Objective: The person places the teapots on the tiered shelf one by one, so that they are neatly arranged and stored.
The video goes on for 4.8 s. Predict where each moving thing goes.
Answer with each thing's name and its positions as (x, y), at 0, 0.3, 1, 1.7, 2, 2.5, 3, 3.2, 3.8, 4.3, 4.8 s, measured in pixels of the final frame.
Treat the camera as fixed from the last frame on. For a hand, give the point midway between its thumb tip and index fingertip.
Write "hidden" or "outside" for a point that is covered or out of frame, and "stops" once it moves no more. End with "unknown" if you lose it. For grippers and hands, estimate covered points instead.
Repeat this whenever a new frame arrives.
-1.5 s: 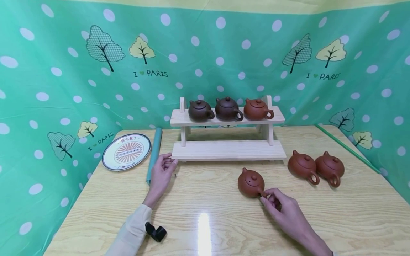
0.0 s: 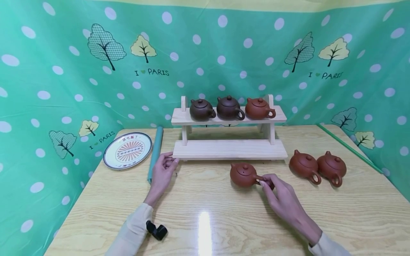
small red clay teapot: (243, 175) (238, 170) (227, 161) (218, 154) (213, 152) (208, 149) (205, 147) stops
right hand: (260, 184) (255, 178) (243, 167) (232, 160) (227, 158) (219, 156) (213, 155) (213, 156) (221, 158) (237, 163) (261, 168)

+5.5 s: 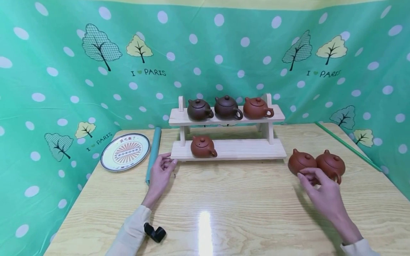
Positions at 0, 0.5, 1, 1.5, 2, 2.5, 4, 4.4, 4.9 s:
red clay teapot: (302, 163) (302, 163) (302, 163) (302, 165) (303, 165) (302, 166) (279, 158) (268, 154) (254, 151)
right hand: (301, 176) (320, 178) (320, 179) (317, 179) (319, 180) (320, 180) (298, 172) (286, 167) (270, 162)

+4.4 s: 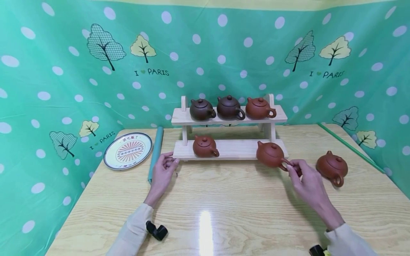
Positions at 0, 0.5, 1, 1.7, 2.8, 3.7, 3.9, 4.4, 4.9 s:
red clay teapot: (270, 154) (256, 151) (244, 149) (234, 146) stops
right hand: (288, 168) (272, 162) (259, 158) (248, 156) (254, 156) (294, 164) (303, 166) (331, 175) (345, 180)

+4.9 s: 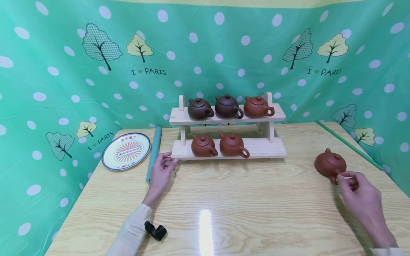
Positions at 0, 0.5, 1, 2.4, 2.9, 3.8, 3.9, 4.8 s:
red clay teapot: (331, 164) (331, 164) (330, 164) (327, 165) (322, 162) (303, 157) (302, 157) (283, 150)
right hand: (343, 177) (340, 179) (341, 178) (344, 179) (339, 177) (321, 172) (320, 171) (300, 163)

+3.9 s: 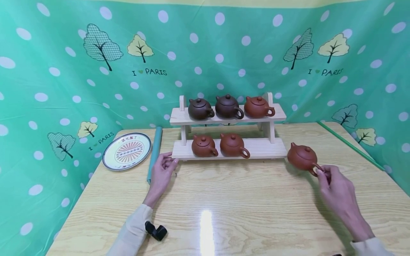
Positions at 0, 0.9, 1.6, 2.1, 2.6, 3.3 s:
red clay teapot: (302, 157) (284, 150) (272, 147) (265, 145) (262, 144) (262, 143)
right hand: (320, 172) (300, 163) (287, 159) (280, 156) (277, 155) (275, 154)

